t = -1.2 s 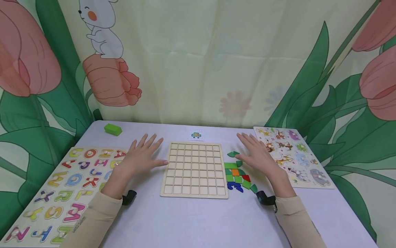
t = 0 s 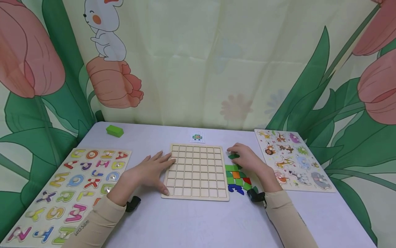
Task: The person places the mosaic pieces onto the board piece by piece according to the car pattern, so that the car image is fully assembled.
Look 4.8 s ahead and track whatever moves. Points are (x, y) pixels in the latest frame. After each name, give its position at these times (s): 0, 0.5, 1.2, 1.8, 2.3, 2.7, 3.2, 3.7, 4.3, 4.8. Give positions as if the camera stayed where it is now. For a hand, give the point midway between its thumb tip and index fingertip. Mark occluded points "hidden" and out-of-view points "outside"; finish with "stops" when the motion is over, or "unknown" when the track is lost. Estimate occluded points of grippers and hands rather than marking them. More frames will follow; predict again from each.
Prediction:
dark green quarter-circle tile: (232, 157) (232, 157) (233, 157) (230, 153) (220, 152) (208, 152) (194, 155) (189, 159) stops
right hand: (231, 156) (232, 158) (234, 159) (230, 154) (220, 152) (209, 152) (197, 154) (192, 158) (191, 162) (194, 159)

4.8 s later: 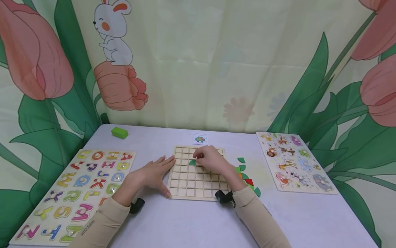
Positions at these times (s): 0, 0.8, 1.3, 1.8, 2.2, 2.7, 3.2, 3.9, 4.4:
light green square tile: (231, 169) (231, 169) (231, 169) (231, 169) (231, 169) (230, 167) (230, 165) (227, 160) (214, 161)
right hand: (197, 160) (209, 157) (221, 161) (230, 168) (231, 170) (231, 169) (233, 168) (228, 161) (216, 161)

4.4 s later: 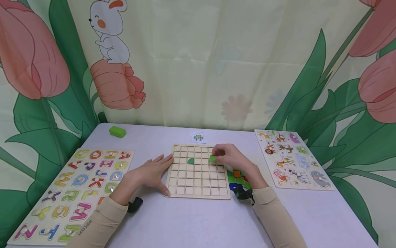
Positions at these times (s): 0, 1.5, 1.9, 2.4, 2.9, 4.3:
light green square tile: (212, 159) (198, 161) stops
right hand: (215, 159) (200, 160) (200, 162) (201, 163) (209, 161) (243, 163)

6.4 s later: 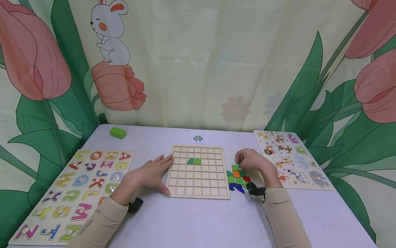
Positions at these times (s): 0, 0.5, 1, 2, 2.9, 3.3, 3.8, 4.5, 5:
dark green quarter-circle tile: (240, 165) (240, 165) (240, 165) (236, 163) (220, 160) (214, 160) (206, 160) (204, 161) (204, 162)
right hand: (243, 167) (243, 168) (243, 168) (240, 163) (222, 158) (217, 159) (209, 158) (206, 160) (207, 162)

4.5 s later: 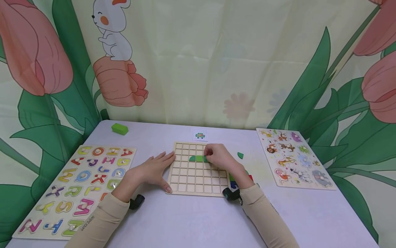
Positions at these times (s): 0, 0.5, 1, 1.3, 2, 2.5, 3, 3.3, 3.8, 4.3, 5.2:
dark green quarter-circle tile: (241, 155) (241, 155) (240, 155) (240, 155) (240, 154) (240, 154) (239, 154) (237, 153) (231, 150) (218, 153) (191, 161)
right hand: (208, 158) (209, 160) (218, 155) (227, 152) (240, 152) (241, 155) (241, 156) (240, 156) (231, 152) (219, 154) (193, 161)

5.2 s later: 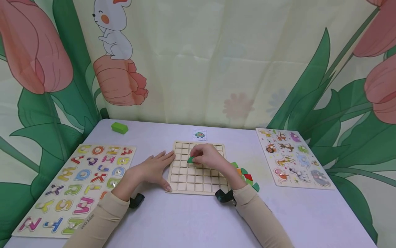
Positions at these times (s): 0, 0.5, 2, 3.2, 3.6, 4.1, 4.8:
right hand: (193, 161) (186, 162) (190, 164) (223, 158) (233, 162) stops

